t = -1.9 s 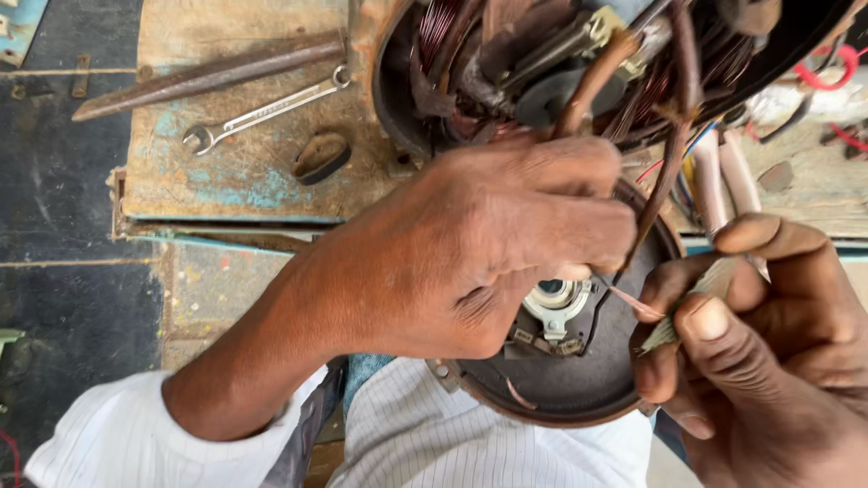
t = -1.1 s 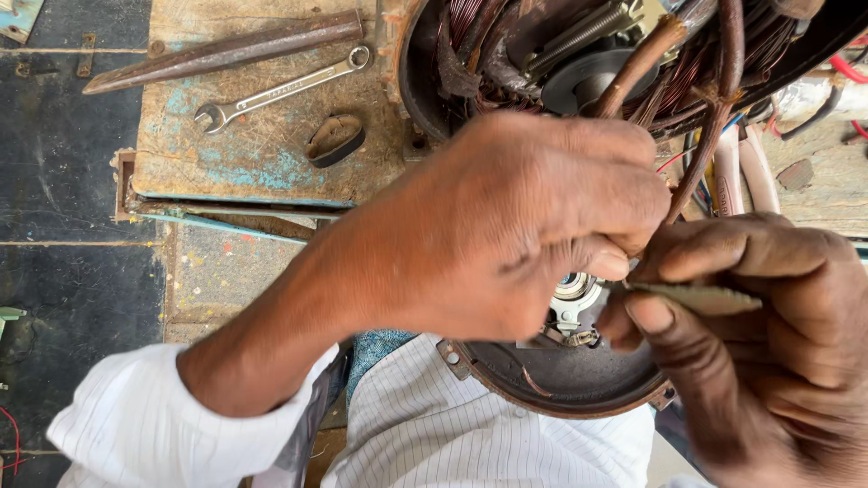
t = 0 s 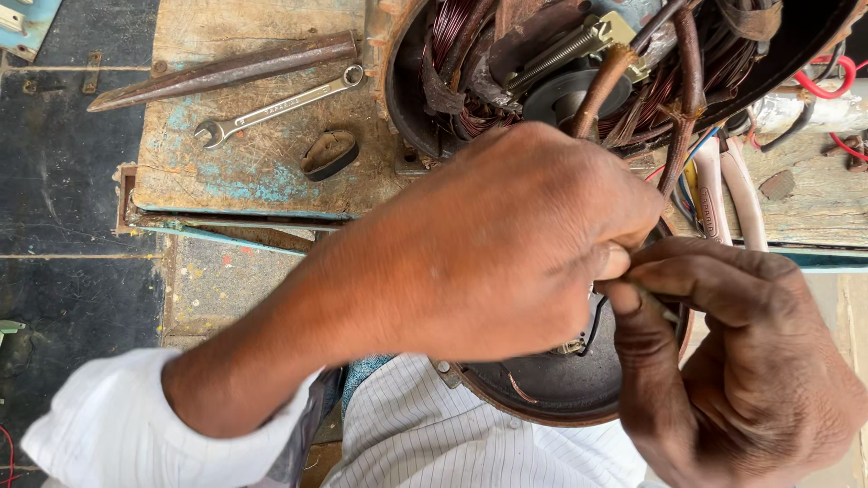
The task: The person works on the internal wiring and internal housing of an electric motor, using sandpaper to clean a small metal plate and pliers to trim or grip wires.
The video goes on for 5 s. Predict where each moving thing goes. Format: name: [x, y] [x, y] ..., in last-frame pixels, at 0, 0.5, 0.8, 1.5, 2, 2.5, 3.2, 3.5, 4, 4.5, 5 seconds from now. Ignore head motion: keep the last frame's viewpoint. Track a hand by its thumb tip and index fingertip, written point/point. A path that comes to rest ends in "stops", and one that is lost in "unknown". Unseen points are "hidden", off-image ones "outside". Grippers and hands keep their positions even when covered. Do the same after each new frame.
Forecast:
small piece of sandpaper: [665, 306] [744, 330] [660, 339] [859, 243] [767, 186] [808, 166] hidden hidden hidden hidden hidden
motor lead wire with orange-brown sleeve: [599, 88] [599, 88] [599, 88] [599, 88] [599, 88] [599, 88] [599, 88] [553, 107] [542, 99] [549, 102] [545, 111]
motor lead wire with dark brown sleeve: [675, 160] [695, 152] [685, 148] [688, 180] [685, 73] stops
short black wire with bare copper tip: [517, 388] [517, 388] [517, 388] [517, 388] hidden hidden [519, 353] [509, 344] [515, 311] [512, 256] [516, 236]
left hand: [599, 260]/[587, 264] [587, 260]/[559, 255] [608, 248]/[579, 253] [591, 327]/[607, 300] [611, 316]/[639, 283] [578, 336]/[589, 331] [482, 345]/[512, 311] [485, 332]/[494, 324] [495, 301]/[510, 302] [490, 269]/[503, 268] [485, 258]/[506, 248]
right hand: [624, 276]/[660, 270] [677, 329]/[675, 318] [643, 312]/[677, 285] [785, 258]/[800, 251] [793, 172]/[813, 151] [778, 230]/[785, 230] [575, 257]/[544, 228] [561, 257]/[523, 217] [507, 238]/[516, 211] [512, 219]/[513, 195] [512, 218]/[514, 194]

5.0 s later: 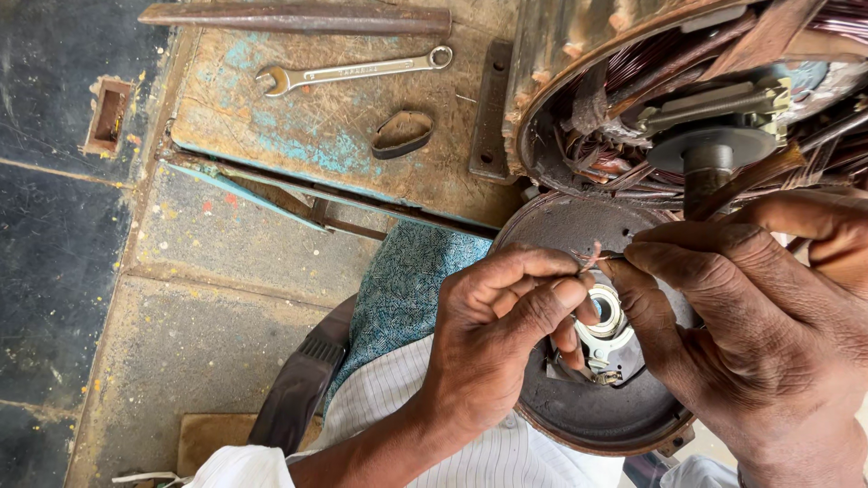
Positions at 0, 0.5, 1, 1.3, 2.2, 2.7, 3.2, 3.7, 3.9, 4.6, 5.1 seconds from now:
motor lead wire with orange-brown sleeve: [743, 180] [740, 184] [735, 183] [723, 184] [723, 183] [731, 182] [731, 176] [724, 189] [716, 192] [725, 193] [738, 180]
short black wire with bare copper tip: [589, 267] [592, 264] [601, 275] [597, 282] [596, 275] [598, 283] [604, 276] [606, 275] [604, 275] [597, 286] [617, 291]
left hand: [572, 292]/[586, 281] [570, 277]/[583, 258] [579, 283]/[593, 272] [581, 284]/[593, 273] [583, 276]/[597, 270] [594, 290]/[597, 273] [592, 284]/[597, 272] [594, 283]/[596, 271] [593, 282]/[593, 274] [604, 329]/[592, 323] [601, 289]/[610, 286]
right hand: [620, 261]/[642, 243] [612, 271]/[635, 256] [614, 281]/[634, 255] [592, 298]/[608, 262] [596, 269]/[619, 254] [597, 268]/[624, 253] [628, 279]/[667, 218] [610, 280]/[640, 253] [608, 279]/[622, 268] [609, 292]/[613, 274] [646, 283]/[625, 259]

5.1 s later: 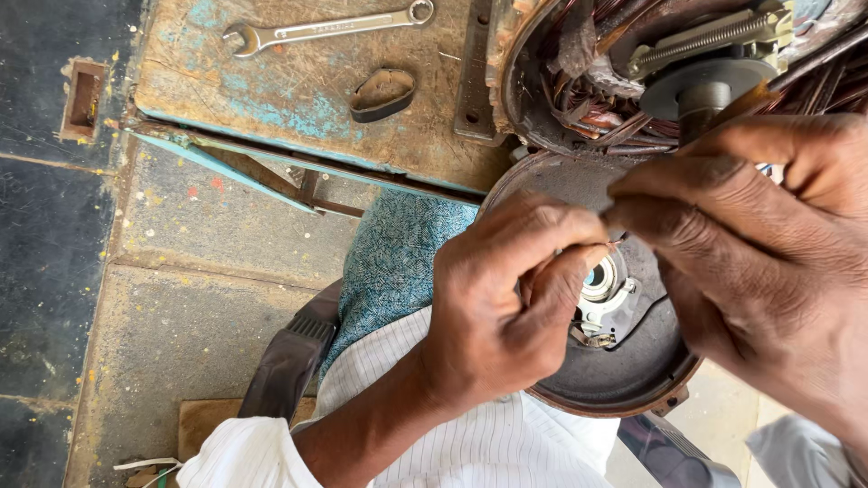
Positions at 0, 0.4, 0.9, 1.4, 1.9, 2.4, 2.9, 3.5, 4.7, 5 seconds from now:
motor lead wire with orange-brown sleeve: [732, 113] [727, 120] [726, 123] [724, 130] [726, 124] [710, 126] [714, 124] [704, 127] [710, 141] [715, 147]
left hand: [593, 247]/[602, 243] [598, 246]/[607, 233] [593, 243]/[605, 240] [600, 240]/[603, 243] [603, 278]/[603, 256] [602, 261]/[615, 257] [610, 271]/[603, 270] [608, 270]/[630, 270] [606, 262]/[605, 256] [596, 263]/[594, 268]
right hand: [638, 239]/[617, 212] [629, 251]/[621, 226] [637, 291]/[618, 242] [609, 264]/[614, 233] [600, 244]/[612, 225] [627, 268]/[615, 236] [603, 255]/[618, 235] [613, 264]/[621, 241] [624, 254]/[631, 248] [632, 270]/[616, 246]

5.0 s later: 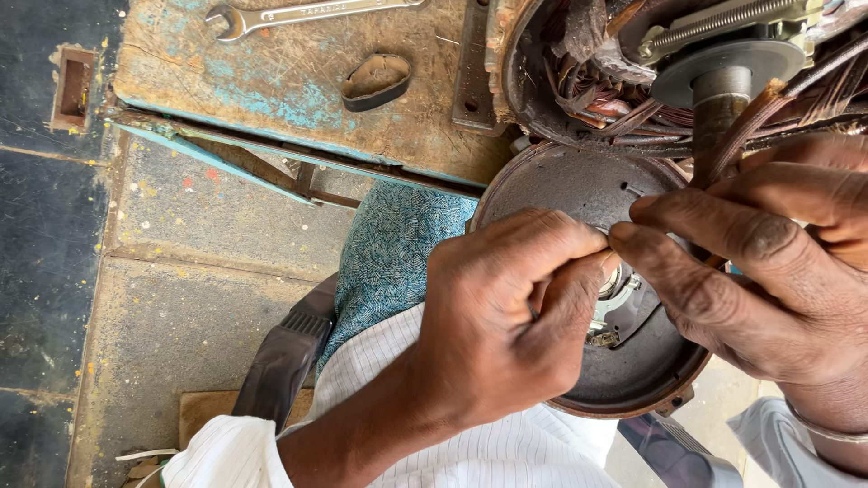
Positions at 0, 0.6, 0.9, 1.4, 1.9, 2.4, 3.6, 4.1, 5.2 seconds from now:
motor lead wire with orange-brown sleeve: [735, 134] [739, 117] [727, 127] [732, 129] [735, 119] [733, 122] [739, 131] [740, 126] [745, 136]
short black wire with bare copper tip: [609, 241] [622, 247] [621, 252] [617, 248] [612, 244] [623, 257] [631, 255] [635, 256] [620, 255]
left hand: [603, 260]/[601, 265] [590, 255]/[608, 260] [609, 255]/[614, 261] [606, 249]/[606, 260] [601, 261]/[597, 253] [606, 268]/[623, 278] [616, 280]/[603, 273] [618, 277]/[623, 279] [602, 285]/[592, 281]
right hand: [642, 267]/[626, 242] [658, 226]/[638, 213] [662, 261]/[634, 228] [669, 294]/[630, 242] [615, 239]/[621, 222] [630, 274]/[626, 243] [624, 255]/[638, 236] [623, 248]/[635, 231] [628, 253]/[629, 232]

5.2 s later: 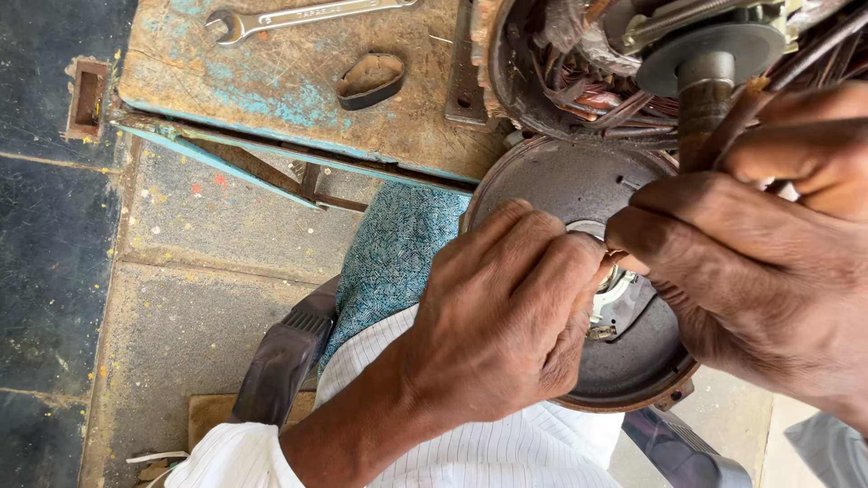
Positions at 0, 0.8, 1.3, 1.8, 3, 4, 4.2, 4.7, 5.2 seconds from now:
pliers with pink handles: hidden hidden hidden hidden [762, 201] [823, 319] [707, 327] [683, 301] [688, 301]
motor lead wire with orange-brown sleeve: [727, 129] [717, 127] [728, 107] [699, 115] [660, 170] [683, 137] [684, 135] [661, 113] [668, 115]
short black wire with bare copper tip: [608, 251] [603, 249] [617, 256] [586, 243] [603, 262] [601, 236] [599, 228] [602, 227] [601, 221]
left hand: [590, 281]/[579, 277] [591, 258]/[583, 258] [609, 286]/[593, 287] [577, 260]/[573, 254] [597, 274]/[614, 288] [587, 236]/[604, 276] [590, 231]/[597, 272] [595, 239]/[601, 268] [601, 254]/[588, 248]
right hand: [617, 250]/[615, 228] [649, 285]/[615, 246] [611, 238]/[623, 225] [621, 263]/[605, 240] [733, 195]/[784, 180] [746, 430]/[733, 317] [699, 412]/[679, 326] [692, 390]/[674, 304] [678, 379]/[672, 308]

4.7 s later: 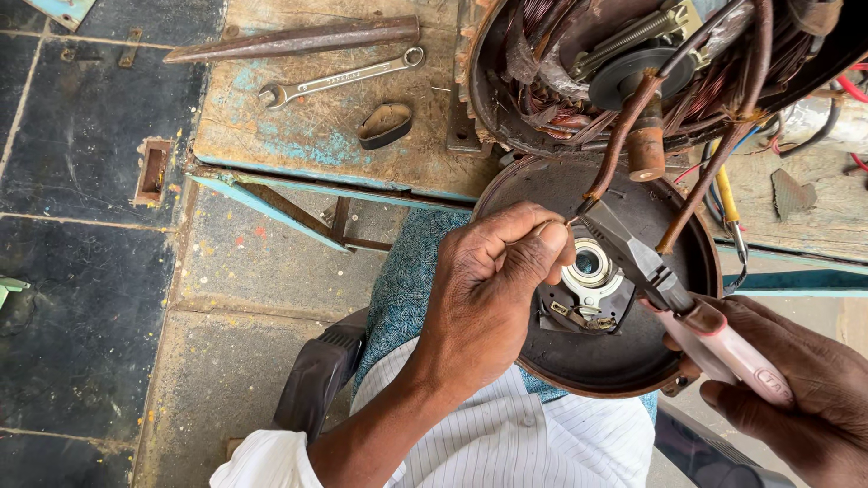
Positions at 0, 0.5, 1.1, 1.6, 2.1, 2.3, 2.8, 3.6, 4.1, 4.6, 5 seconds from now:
pliers with pink handles: [682, 305] [688, 306] [682, 281] [701, 299] [702, 281] [692, 280] [733, 277] [705, 291] [672, 283] [684, 279] [721, 304]
short black wire with bare copper tip: [568, 222] [569, 219] [569, 214] [580, 217] [591, 219] [574, 216] [570, 218] [563, 221] [554, 221] [566, 234] [569, 230]
left hand: [561, 230]/[575, 259] [573, 247]/[563, 244] [564, 229]/[580, 250] [590, 239]/[578, 236] [583, 237]/[591, 248] [569, 227]/[589, 248] [577, 233]/[573, 224] [557, 234]/[568, 230] [556, 235]/[559, 224] [550, 236]/[568, 245] [563, 242]/[556, 243]
right hand: [707, 393]/[674, 309] [692, 384]/[675, 314] [704, 357]/[676, 298] [701, 362]/[680, 311] [713, 350]/[688, 298] [708, 351]/[680, 293] [721, 345]/[694, 285] [707, 358]/[684, 294] [680, 334]/[660, 280] [686, 295]/[672, 251] [735, 376]/[714, 300]

